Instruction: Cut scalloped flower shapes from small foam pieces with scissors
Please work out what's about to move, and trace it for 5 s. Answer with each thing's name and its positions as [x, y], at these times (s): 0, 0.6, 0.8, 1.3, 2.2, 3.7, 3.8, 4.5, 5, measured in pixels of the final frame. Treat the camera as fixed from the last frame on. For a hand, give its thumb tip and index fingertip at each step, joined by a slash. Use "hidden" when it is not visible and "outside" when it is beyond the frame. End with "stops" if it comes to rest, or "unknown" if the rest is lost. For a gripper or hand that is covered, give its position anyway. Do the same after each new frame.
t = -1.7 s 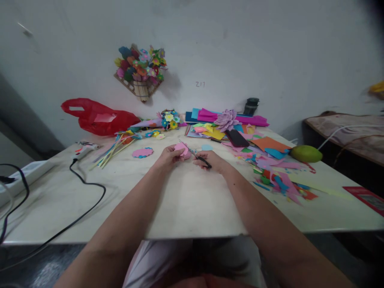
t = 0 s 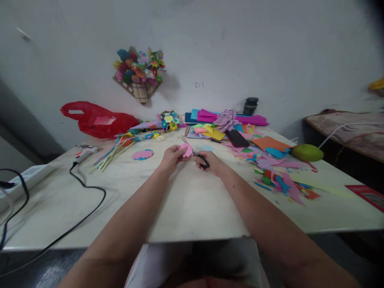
black-handled scissors: [196, 154] [195, 154] [195, 155] [204, 147] [202, 148] [199, 152] [198, 153] stops
left hand: [189, 148]/[185, 151] [188, 148]/[184, 151] [187, 148]/[183, 152] [188, 154]/[185, 155] [192, 158]/[191, 154] [188, 151]/[186, 151] stops
right hand: [191, 158]/[194, 160] [190, 159]/[193, 161] [189, 159]/[193, 160] [196, 152]/[199, 149] [194, 156]/[197, 150] [192, 155]/[194, 156] [192, 154]/[194, 159] [191, 158]/[195, 163] [191, 158]/[194, 162]

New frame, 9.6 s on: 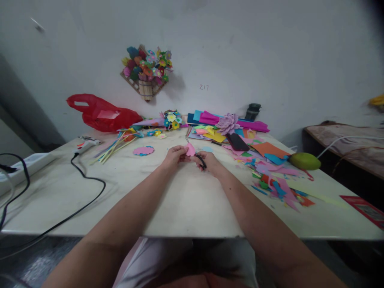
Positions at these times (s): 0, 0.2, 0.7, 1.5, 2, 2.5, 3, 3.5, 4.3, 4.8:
black-handled scissors: [196, 154] [196, 155] [196, 155] [205, 148] [201, 150] [197, 154] stops
pink scalloped foam piece: [190, 150] [190, 150] [190, 150] [194, 159] [188, 156] stops
left hand: [190, 148]/[187, 151] [190, 148]/[188, 151] [189, 148]/[186, 151] [194, 156]/[190, 158] [192, 152]/[190, 152] [191, 150]/[187, 152] [190, 149]/[187, 150] stops
right hand: [189, 159]/[193, 159] [188, 159]/[193, 159] [188, 160]/[193, 160] [197, 153]/[201, 148] [193, 157]/[196, 152] [192, 157]/[195, 161] stops

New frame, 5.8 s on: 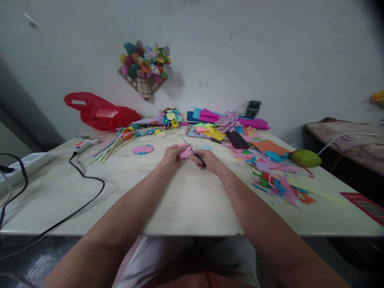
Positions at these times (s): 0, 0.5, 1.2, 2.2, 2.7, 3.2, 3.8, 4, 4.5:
black-handled scissors: [194, 154] [203, 147] [202, 148] [200, 151] [200, 152] [198, 152] stops
pink scalloped foam piece: [185, 151] [187, 153] [193, 157] [186, 149] [185, 149] [184, 148] [185, 149] stops
right hand: [191, 156]/[192, 158] [194, 153]/[197, 148] [196, 154]/[198, 147] [195, 154]/[196, 153] [196, 156]/[200, 160] [192, 154]/[196, 159] stops

